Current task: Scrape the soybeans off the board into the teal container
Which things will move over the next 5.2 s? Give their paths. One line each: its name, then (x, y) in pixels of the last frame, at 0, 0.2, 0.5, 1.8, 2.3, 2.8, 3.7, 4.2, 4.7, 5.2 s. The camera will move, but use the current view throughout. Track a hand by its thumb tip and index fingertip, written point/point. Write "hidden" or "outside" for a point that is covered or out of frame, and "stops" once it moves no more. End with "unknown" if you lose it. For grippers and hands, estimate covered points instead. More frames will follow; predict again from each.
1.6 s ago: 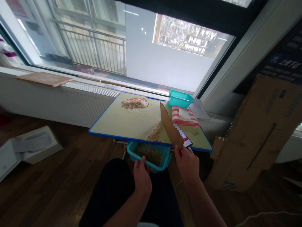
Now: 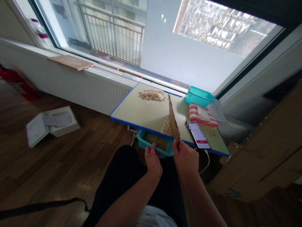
brown cardboard sheet: (174, 122) (170, 121) (160, 120) (118, 100) (128, 115) (142, 118) (160, 131) (167, 136) (173, 109) (164, 99)
teal plastic container: (156, 143) (153, 142) (146, 139) (129, 136) (139, 139) (153, 143) (168, 148) (173, 151) (166, 148) (163, 147)
small pile of soybeans and grains: (167, 127) (164, 126) (155, 123) (143, 118) (143, 118) (147, 122) hidden hidden (167, 130) (167, 130)
left hand: (155, 143)/(154, 147) (153, 142)/(152, 146) (147, 140)/(146, 144) (125, 140)/(127, 144) (136, 142)/(136, 145) (147, 144)/(147, 147) (160, 147)/(158, 150) (167, 148)/(165, 151) (163, 147)/(160, 152) (159, 146)/(159, 151)
right hand: (176, 142)/(176, 139) (172, 141)/(172, 139) (162, 139)/(163, 136) (126, 96)/(127, 96) (140, 103)/(139, 103) (153, 104)/(152, 105) (172, 117)/(170, 116) (180, 125)/(177, 123) (186, 112)/(185, 109) (177, 103)/(176, 102)

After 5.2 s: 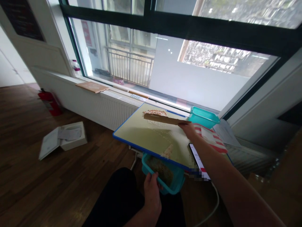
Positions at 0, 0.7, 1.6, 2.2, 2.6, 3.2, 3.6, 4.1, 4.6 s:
brown cardboard sheet: (166, 120) (161, 123) (164, 131) (159, 121) (159, 123) (165, 133) (168, 138) (172, 149) (173, 156)
teal plastic container: (163, 173) (160, 173) (165, 177) (155, 171) (155, 171) (160, 173) (163, 173) (165, 176) (167, 179)
small pile of soybeans and grains: (168, 152) (168, 152) (168, 152) (168, 152) (168, 152) (168, 152) (168, 152) (170, 156) (170, 161)
left hand: (158, 172)/(157, 177) (154, 173)/(152, 178) (159, 177)/(156, 181) (149, 171)/(148, 176) (149, 170)/(148, 175) (154, 173)/(151, 178) (158, 175)/(155, 178) (160, 178)/(157, 182) (163, 182)/(159, 185)
right hand: (178, 124)/(178, 123) (172, 124)/(172, 122) (179, 133)/(177, 129) (170, 122)/(170, 120) (170, 124)/(170, 122) (177, 133)/(175, 130) (181, 138)/(178, 136) (187, 147)/(184, 145) (189, 153)/(185, 152)

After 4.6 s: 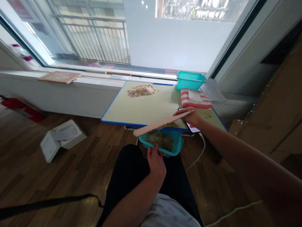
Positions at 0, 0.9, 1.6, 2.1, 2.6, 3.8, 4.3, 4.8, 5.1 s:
brown cardboard sheet: (163, 123) hidden (192, 113) (178, 114) (169, 115) (153, 111) (135, 98) (143, 108) (148, 114)
teal plastic container: (161, 141) (161, 140) (156, 139) (155, 139) (150, 136) (138, 135) (140, 135) (137, 135) (141, 135)
small pile of soybeans and grains: (162, 127) (166, 124) (166, 124) (166, 124) (163, 124) (146, 123) hidden hidden hidden
left hand: (158, 144)/(156, 147) (158, 143)/(156, 147) (153, 143)/(152, 147) (152, 141)/(151, 145) (147, 140)/(146, 144) (135, 139)/(136, 143) (137, 139)/(137, 143) (135, 138)/(135, 142) (137, 139)/(137, 143)

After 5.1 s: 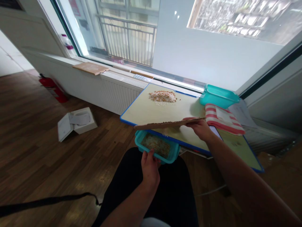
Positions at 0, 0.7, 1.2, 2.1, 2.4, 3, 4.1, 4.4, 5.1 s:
brown cardboard sheet: (168, 124) (166, 131) (167, 127) (167, 131) (167, 129) (167, 130) (167, 129) (168, 132) (171, 134)
teal plastic container: (157, 146) (163, 148) stops
left hand: (153, 149)/(152, 153) (159, 151)/(157, 154) stops
right hand: (186, 125)/(183, 120) (187, 132)/(183, 128) (189, 133)/(184, 128) (189, 140)/(184, 134) (190, 140)/(184, 137) (191, 141)/(184, 137) (190, 143)/(183, 137) (191, 144)/(185, 137) (194, 145)/(188, 139)

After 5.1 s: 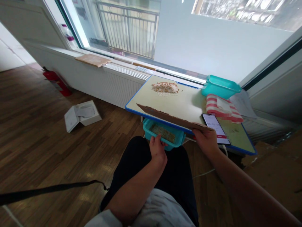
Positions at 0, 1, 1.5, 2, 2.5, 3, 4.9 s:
brown cardboard sheet: (173, 120) (173, 117) (188, 112) (191, 134) (194, 140) (223, 116) (204, 118)
teal plastic container: (164, 134) (164, 133) (162, 132) (158, 136) (157, 139) (156, 149) (180, 119)
left hand: (160, 134)/(158, 139) (160, 134)/(158, 138) (158, 133)/(156, 138) (157, 134)/(155, 138) (154, 140)/(152, 144) (144, 149)/(144, 150) (160, 109)/(156, 113)
right hand: (194, 129)/(188, 124) (194, 126)/(190, 121) (203, 126)/(201, 123) (208, 147)/(207, 140) (210, 159)/(211, 156) (222, 144)/(223, 140) (216, 140)/(198, 133)

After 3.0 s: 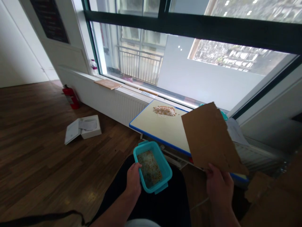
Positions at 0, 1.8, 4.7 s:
brown cardboard sheet: (210, 139) (196, 140) (196, 140)
teal plastic container: (152, 166) (173, 137) (236, 125)
left hand: (141, 164)/(141, 167) (158, 129)/(155, 131) (223, 136)/(220, 136)
right hand: (210, 164)/(212, 161) (200, 157)/(188, 151) (241, 137)/(239, 136)

